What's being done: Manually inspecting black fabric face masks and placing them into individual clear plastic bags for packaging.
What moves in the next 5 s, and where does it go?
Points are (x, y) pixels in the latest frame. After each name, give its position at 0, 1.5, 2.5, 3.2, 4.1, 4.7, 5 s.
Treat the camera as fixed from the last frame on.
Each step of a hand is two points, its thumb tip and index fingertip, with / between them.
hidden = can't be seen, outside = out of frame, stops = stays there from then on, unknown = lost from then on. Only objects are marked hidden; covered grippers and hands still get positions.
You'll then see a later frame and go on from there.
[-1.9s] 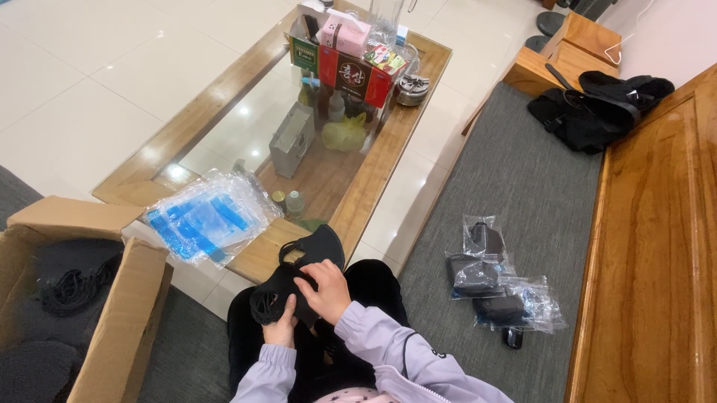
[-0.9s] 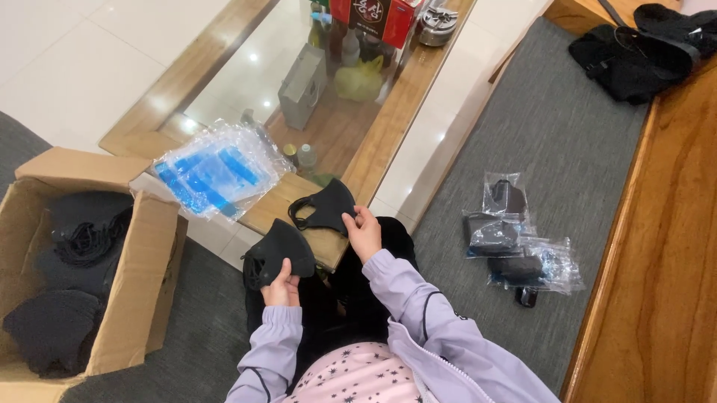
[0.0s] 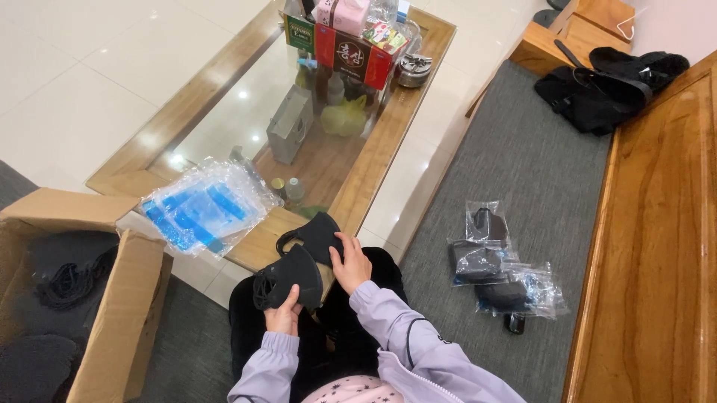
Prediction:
black fabric mask: hidden hidden (293, 264) (313, 236) stops
left hand: (295, 290)/(287, 278) (294, 286)/(284, 280) (296, 284)/(288, 274) (285, 286)/(270, 283) (294, 289)/(284, 277) stops
right hand: (333, 250)/(337, 234) (303, 257)/(308, 233) (308, 275)/(306, 264) (334, 240)/(337, 234) (331, 248)/(333, 232) stops

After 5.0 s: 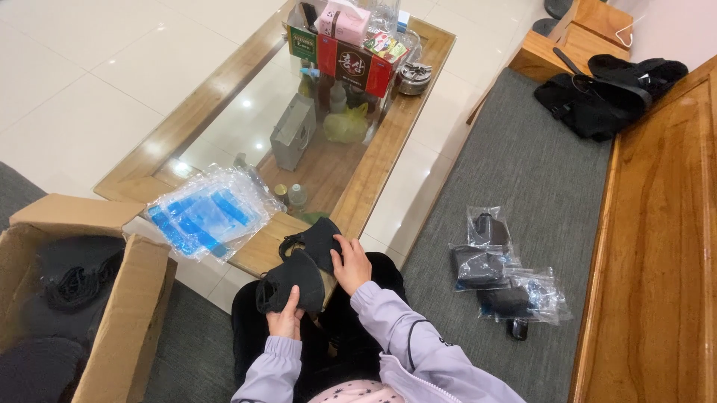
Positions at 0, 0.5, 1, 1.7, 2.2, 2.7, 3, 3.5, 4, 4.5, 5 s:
stack of black fabric masks: (290, 285) (288, 288) (285, 289) (281, 287) (275, 285) (282, 283) (287, 280) (287, 281) (287, 281) (285, 286) (284, 287)
black fabric mask: hidden hidden hidden (298, 268) (310, 240) (319, 241) stops
right hand: (334, 253)/(336, 237) (305, 264)/(304, 239) (302, 268)/(301, 260) (312, 284)/(311, 275) (328, 251)/(330, 245) (334, 252)/(343, 236) (332, 252)/(337, 235) (333, 252)/(337, 236) (334, 252)/(338, 236) (302, 263)/(299, 243) (303, 268)/(305, 260)

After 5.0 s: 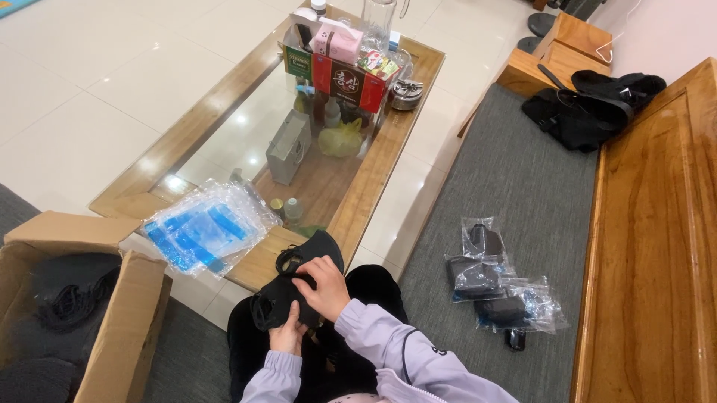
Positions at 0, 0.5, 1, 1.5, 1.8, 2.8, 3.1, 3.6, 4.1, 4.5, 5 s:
black fabric mask: hidden (292, 284) (298, 265) (315, 253) stops
left hand: (294, 305)/(292, 296) (293, 303)/(292, 296) (284, 308)/(279, 297) (288, 306)/(277, 299) (296, 307)/(289, 297) (292, 305)/(292, 296) (293, 305)/(293, 297) stops
right hand: (298, 281)/(300, 274) (308, 301)/(309, 288) (319, 274)/(320, 265) (333, 264)/(338, 253) (329, 269)/(335, 248) (329, 271)/(334, 251) (328, 271)/(334, 251) (306, 275)/(308, 249) (299, 280)/(296, 269) (304, 296)/(307, 278) (310, 293)/(307, 284)

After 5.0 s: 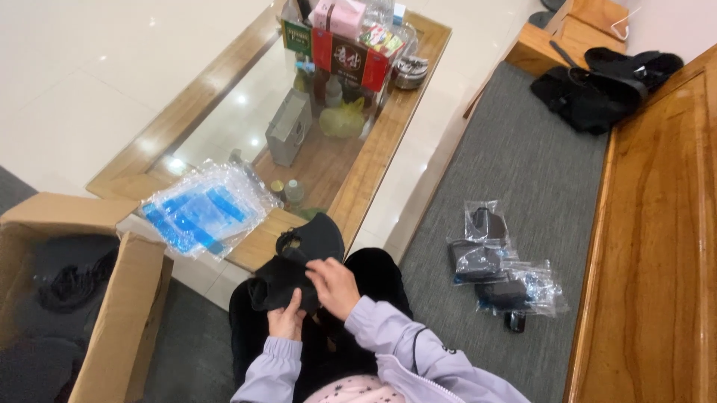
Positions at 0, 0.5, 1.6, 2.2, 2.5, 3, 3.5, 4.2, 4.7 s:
black fabric mask: (288, 275) (317, 236) stops
black fabric mask: hidden hidden hidden hidden hidden hidden hidden (296, 267) (286, 282)
left hand: (296, 294)/(293, 284) (284, 290)/(273, 284) (294, 286)/(292, 277) (292, 286)/(293, 278) (292, 287)/(291, 278) (295, 287)/(292, 278) (296, 286)/(294, 279) (293, 287)/(292, 278) (296, 298)/(292, 288)
right hand: (312, 276)/(309, 267) (336, 243)/(341, 238) (336, 250)/(338, 232) (337, 250)/(338, 233) (326, 246)/(331, 228) (301, 262)/(295, 245) (303, 271)/(306, 256) (310, 286)/(311, 276) (314, 273)/(307, 266)

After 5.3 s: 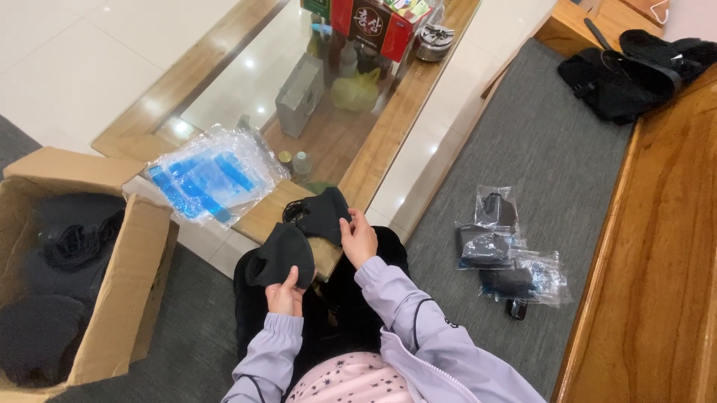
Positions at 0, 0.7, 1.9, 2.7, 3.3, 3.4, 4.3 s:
black fabric mask: hidden hidden hidden hidden (299, 249) (301, 245) (320, 219)
left hand: (295, 264)/(287, 255) (300, 266)/(299, 257) (300, 264)/(300, 258) (301, 267)/(300, 259) (299, 266)/(301, 260) (301, 266)/(303, 262) (276, 275)/(274, 284)
right hand: (343, 221)/(347, 214) (340, 225)/(343, 208) (316, 231)/(320, 208) (310, 249)/(313, 237) (316, 263)/(316, 255) (318, 261)/(316, 253) (341, 225)/(345, 217)

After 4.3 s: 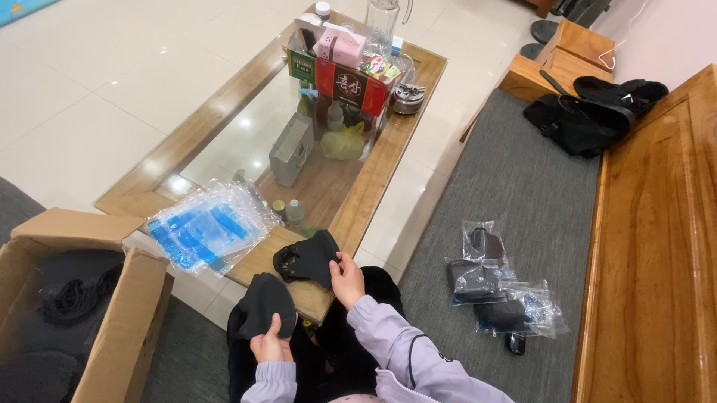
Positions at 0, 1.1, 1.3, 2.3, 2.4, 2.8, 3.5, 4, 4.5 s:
stack of black fabric masks: (266, 308) (283, 298) (284, 298) (283, 297) (281, 299) (281, 299) (270, 308) (272, 309) (278, 310)
black fabric mask: hidden hidden hidden hidden (293, 288) (294, 284) (306, 256) (309, 255) (306, 250)
left hand: (271, 318)/(270, 328) (295, 310)/(293, 304) (297, 310)/(294, 301) (302, 311)/(293, 299) (302, 310)/(295, 301) (305, 310)/(297, 298) (289, 320)/(281, 310) (286, 320)/(275, 309) (292, 323)/(287, 307)
right hand: (333, 263)/(337, 255) (327, 271)/(333, 249) (327, 271)/(333, 249) (313, 298)/(313, 278) (312, 300)/(313, 282) (314, 294)/(317, 286) (323, 261)/(323, 255) (326, 256)/(333, 248) (321, 261)/(327, 243)

